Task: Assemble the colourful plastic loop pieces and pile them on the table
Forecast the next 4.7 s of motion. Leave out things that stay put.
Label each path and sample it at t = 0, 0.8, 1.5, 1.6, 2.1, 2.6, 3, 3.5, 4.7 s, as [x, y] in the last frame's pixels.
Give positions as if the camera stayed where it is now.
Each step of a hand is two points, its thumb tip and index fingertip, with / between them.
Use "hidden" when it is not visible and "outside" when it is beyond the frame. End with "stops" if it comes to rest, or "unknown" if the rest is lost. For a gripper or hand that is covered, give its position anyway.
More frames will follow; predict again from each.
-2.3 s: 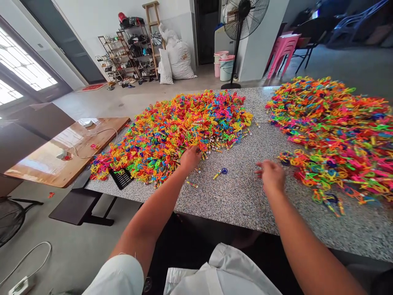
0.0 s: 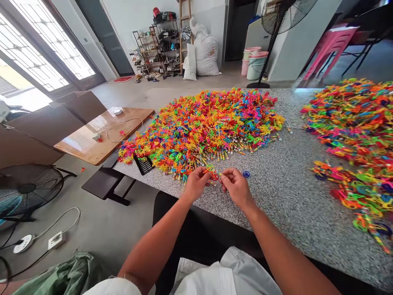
orange and green plastic loop piece: [212, 173] [221, 181] hidden hidden hidden hidden hidden hidden hidden
pink and yellow plastic loop piece: hidden hidden hidden hidden [226, 158] [219, 169] [222, 174] [222, 172] [227, 186]
small white-tipped stick: hidden hidden [223, 185] [223, 188] [241, 186] [240, 178] [233, 178] [243, 178] [243, 184]
left hand: [213, 172]/[211, 174] [221, 182]/[218, 181] [215, 151]/[214, 142] [222, 149]/[220, 139] [224, 162]/[225, 158] [225, 168]/[224, 169] [228, 172]/[230, 173] [228, 174]/[226, 172] [222, 188]/[231, 185]
right hand: [221, 175]/[223, 175] [228, 182]/[230, 182] [226, 189]/[225, 187] [226, 190]/[225, 190] [240, 189]/[241, 192] [238, 179]/[239, 178] [231, 179]/[232, 179] [239, 177]/[242, 177] [240, 183]/[243, 182]

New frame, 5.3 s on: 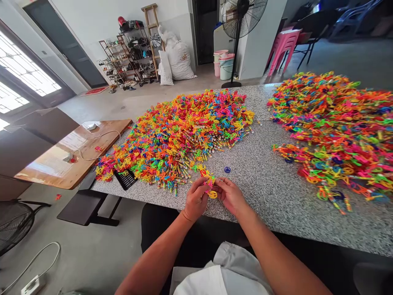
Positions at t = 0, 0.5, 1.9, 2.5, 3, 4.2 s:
pink and yellow plastic loop piece: [211, 188] [208, 181] [221, 201] [212, 197] [209, 195] [222, 207]
left hand: [206, 191]/[212, 189] [205, 180]/[204, 182] [213, 203]/[221, 203] [199, 193]/[208, 186] [218, 200]/[210, 196] [215, 198]/[216, 206]
right hand: [216, 180]/[217, 181] [226, 178]/[227, 177] [222, 192]/[220, 187] [218, 191]/[218, 187] [217, 193]/[216, 189] [223, 198]/[219, 191]

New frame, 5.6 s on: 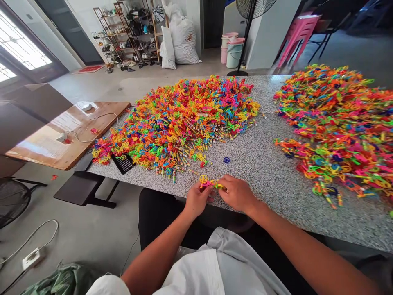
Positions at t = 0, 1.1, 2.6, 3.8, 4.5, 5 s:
yellow and red plastic loop piece: [217, 186] [217, 196] [219, 188] [219, 182] [223, 170] [221, 167]
left hand: [215, 186]/[212, 187] [213, 187]/[211, 191] [216, 180]/[215, 184] [211, 178]/[211, 180] [206, 177]/[201, 178] [213, 177]/[215, 175]
right hand: [221, 187]/[219, 189] [216, 192]/[217, 192] [214, 184]/[218, 188] [214, 183]/[219, 189] [230, 169]/[229, 164] [221, 178]/[221, 176]

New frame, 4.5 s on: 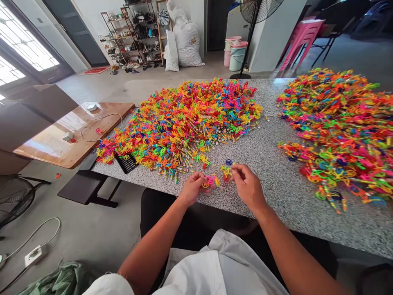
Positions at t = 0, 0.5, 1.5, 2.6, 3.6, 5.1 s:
pink and yellow plastic loop piece: [211, 181] [216, 182] [218, 179] [222, 181] [263, 170] hidden
yellow and red plastic loop piece: [226, 172] [224, 170] [224, 170] [224, 170] [227, 173] [213, 171]
left hand: [208, 179]/[204, 180] [216, 179]/[218, 177] [216, 175]/[216, 178] [223, 178]/[222, 183] [225, 170]/[225, 172] [214, 169]/[211, 170]
right hand: [232, 172]/[231, 166] [223, 180]/[223, 178] [229, 183]/[227, 182] [231, 187]/[229, 184] [272, 176]/[269, 171] [225, 183]/[225, 182]

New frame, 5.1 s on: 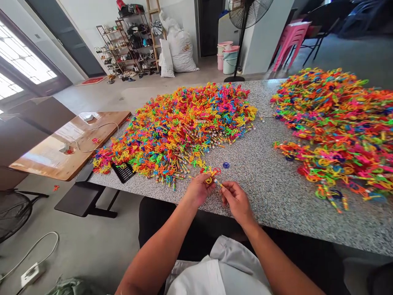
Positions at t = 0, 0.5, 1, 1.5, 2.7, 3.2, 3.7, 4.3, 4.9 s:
yellow and red plastic loop piece: [211, 175] [218, 175] [223, 173] hidden hidden hidden hidden hidden hidden
green, yellow and red plastic loop piece: hidden hidden hidden [207, 162] [208, 167] [208, 175] [212, 174] [220, 175] hidden
left hand: [211, 174]/[209, 175] [217, 177]/[213, 178] [223, 177]/[221, 175] [202, 167]/[201, 163] [208, 173]/[207, 170] [207, 172]/[207, 174] [210, 172]/[211, 174] [221, 176]/[221, 180] [196, 159]/[194, 156]
right hand: [223, 187]/[223, 186] [226, 186]/[224, 183] [235, 182]/[234, 181] [216, 158]/[214, 159] [213, 166]/[215, 166] [216, 179]/[216, 178] [220, 181]/[218, 179] [225, 184]/[223, 183] [216, 157]/[215, 158]

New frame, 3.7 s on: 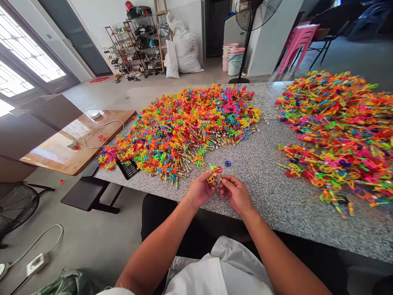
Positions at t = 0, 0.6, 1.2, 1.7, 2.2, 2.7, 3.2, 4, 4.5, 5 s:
yellow and green plastic loop piece: hidden hidden [200, 164] [200, 166] [207, 172] [212, 170] [215, 175] [290, 147] hidden hidden
left hand: [212, 172]/[213, 174] [223, 175]/[223, 180] [199, 159]/[197, 155] [195, 167]/[192, 163] [201, 174]/[202, 173] [212, 170]/[210, 163] [217, 174]/[215, 165] [201, 158]/[200, 156] [201, 166]/[199, 165] [204, 162]/[199, 166]
right hand: [223, 180]/[221, 179] [227, 184]/[225, 182] [219, 157]/[217, 158] [203, 160]/[206, 159] [213, 169]/[215, 169] [220, 173]/[220, 174] [224, 178]/[223, 177] [274, 158]/[272, 158] [210, 151]/[208, 149] [212, 160]/[213, 161]

